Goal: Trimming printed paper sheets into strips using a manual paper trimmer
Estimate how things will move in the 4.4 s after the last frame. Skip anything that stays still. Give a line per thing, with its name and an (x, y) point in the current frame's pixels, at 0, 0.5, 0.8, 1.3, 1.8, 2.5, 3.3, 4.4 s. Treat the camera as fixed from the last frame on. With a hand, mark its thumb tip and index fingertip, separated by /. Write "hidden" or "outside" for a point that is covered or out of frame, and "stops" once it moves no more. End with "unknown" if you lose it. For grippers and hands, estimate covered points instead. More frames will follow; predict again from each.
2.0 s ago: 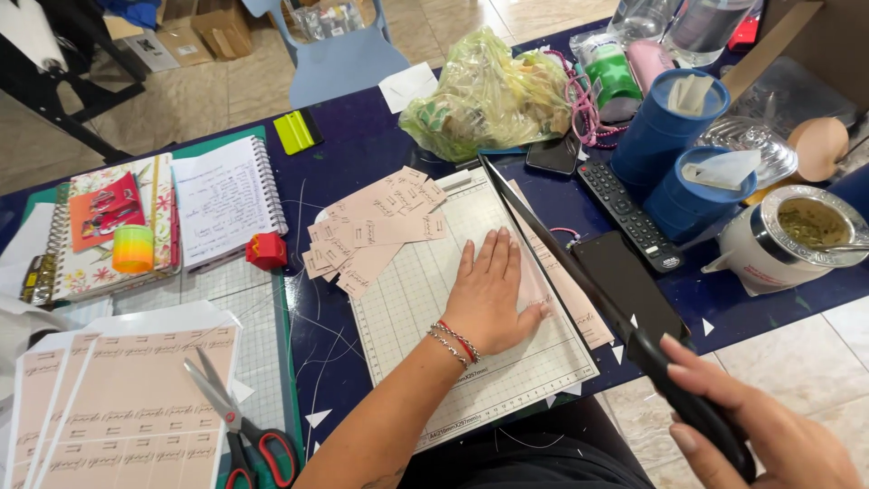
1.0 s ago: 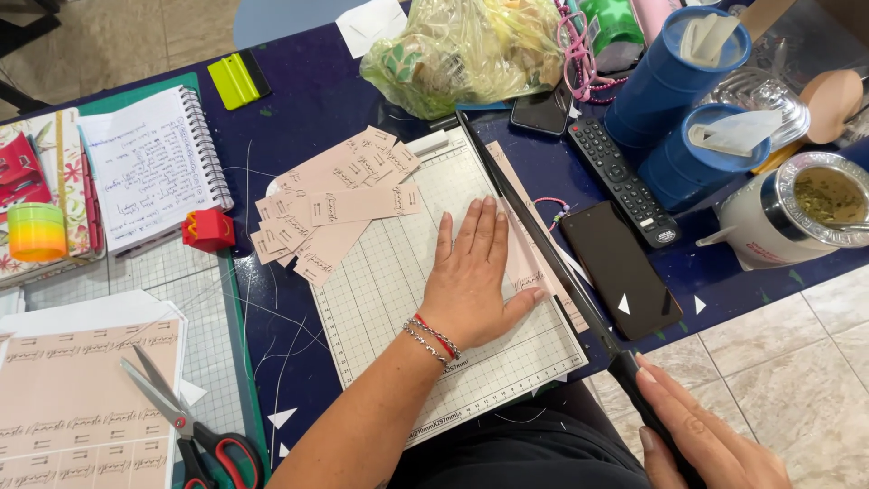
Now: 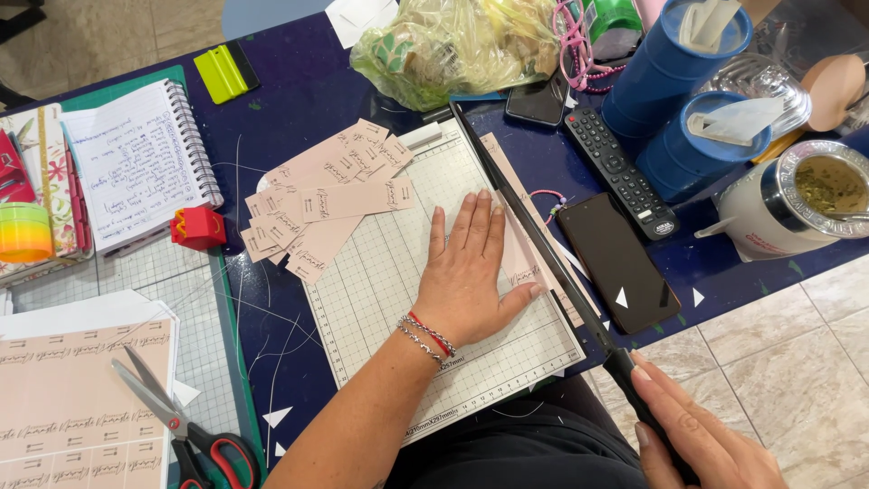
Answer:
pink printed paper strip: (517, 246) (518, 247) (518, 246) (517, 245) (519, 245) (517, 245) (524, 266) (649, 192)
left hand: (541, 285)/(500, 206) (541, 285)/(500, 206) (541, 284)/(500, 206) (541, 283)/(501, 205) (541, 283)/(500, 204) (543, 284)/(500, 204) (544, 305)/(497, 223) (456, 243)/(459, 187)
right hand: (653, 418)/(638, 366) (653, 418)/(637, 368) (649, 419)/(636, 369) (653, 417)/(636, 369) (652, 418)/(638, 369) (642, 419)/(629, 370) (644, 390)/(625, 351) (744, 235)/(730, 198)

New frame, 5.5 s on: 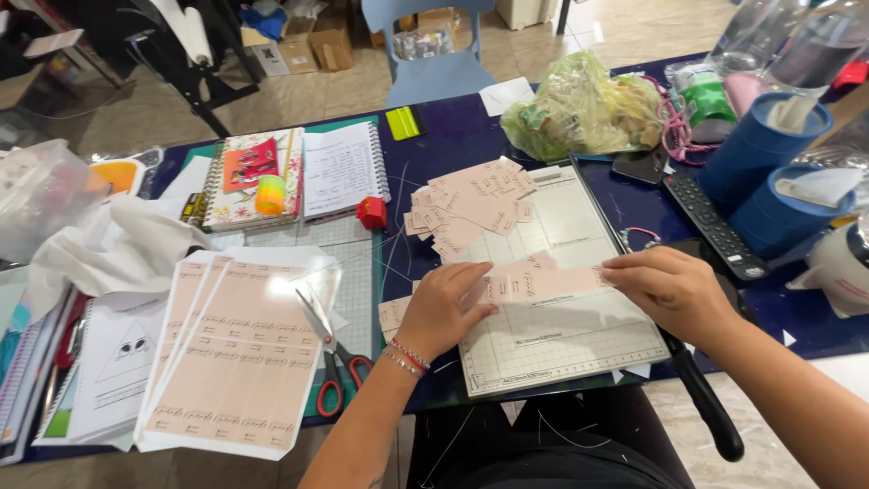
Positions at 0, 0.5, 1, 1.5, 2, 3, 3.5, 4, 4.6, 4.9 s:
paper trimmer with black blade arm: (652, 310) (655, 311) (673, 303) (665, 291) (664, 284) (673, 287) (657, 299) stops
pink printed paper strip: (536, 285) (536, 334) (571, 328) (618, 301) (615, 303) (615, 303) (634, 297) stops
left hand: (495, 312)/(491, 267) (540, 377)/(533, 346) (585, 395)/(571, 338) (658, 341)/(636, 295) (570, 190)/(549, 186) (567, 268)/(584, 245) (655, 365)/(630, 301) stops
right hand: (613, 286)/(606, 279) (687, 425)/(694, 354) (739, 412)/(733, 347) (731, 383)/(732, 338) (736, 373)/(743, 323) (732, 373)/(735, 326) (705, 403)/(707, 348) (701, 406)/(706, 357) stops

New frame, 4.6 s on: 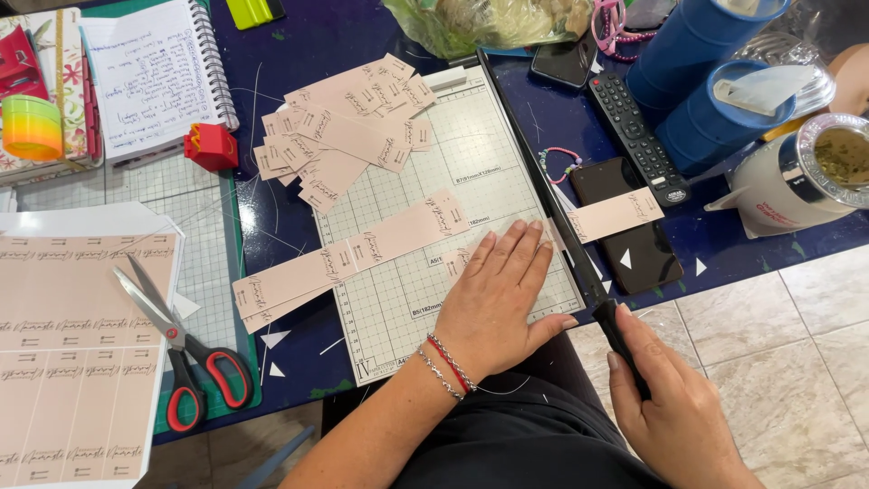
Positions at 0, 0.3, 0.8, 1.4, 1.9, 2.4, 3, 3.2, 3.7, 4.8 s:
pink printed paper strip: (555, 234) (554, 233) (500, 252) (501, 249) (502, 248) (514, 251) (514, 251) (519, 250) (505, 348) (347, 92)
short pink printed label: hidden hidden (619, 230) (619, 230) (619, 230) (617, 229) (610, 232) (612, 240) (653, 235) (375, 92)
pink printed paper strip: (349, 253) (349, 253) (349, 253) (349, 253) (349, 253) (349, 253) (349, 253) (349, 253) (349, 253) (378, 242)
left hand: (577, 322)/(551, 240) (576, 320)/(549, 241) (576, 322)/(550, 241) (575, 320)/(551, 239) (565, 303)/(538, 218) (433, 288)/(423, 230) (471, 298)/(462, 244) (527, 326)/(509, 262) (478, 353)/(483, 352) (324, 273)/(311, 240)
right hand: (619, 360)/(625, 312) (619, 358)/(624, 313) (612, 362)/(621, 315) (622, 359)/(625, 314) (632, 336)/(621, 300) (663, 231)/(647, 198) (609, 253)/(600, 217) (600, 259)/(608, 220) (634, 244)/(641, 227) (377, 107)/(368, 61)

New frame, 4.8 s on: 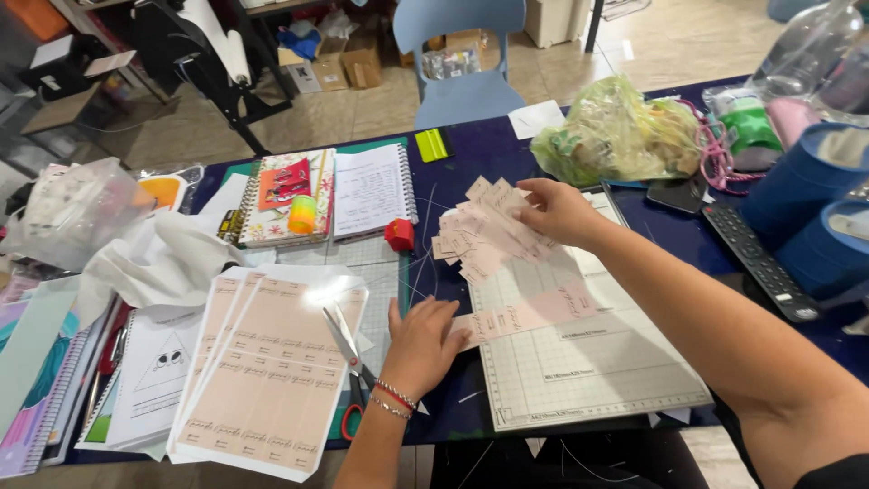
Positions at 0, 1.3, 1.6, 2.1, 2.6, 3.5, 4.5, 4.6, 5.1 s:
paper trimmer with black blade arm: (618, 215) (747, 313) (749, 294) (755, 314) (766, 314) (748, 316) (685, 335) stops
pink printed paper strip: (509, 316) (589, 346) (561, 346) (604, 326) (642, 333) (635, 329) (660, 310) stops
left hand: (465, 334)/(457, 308) (575, 345)/(574, 328) (688, 273)/(702, 278) (607, 354)/(608, 328) (695, 299)/(703, 304) (635, 393)/(619, 332) (686, 401)/(646, 315) stops
right hand: (521, 217)/(517, 188) (813, 410)/(828, 349) (818, 361)/(831, 311) (817, 384)/(849, 336) (843, 387)/outside (795, 413)/(833, 362) (748, 448)/(742, 392) stops

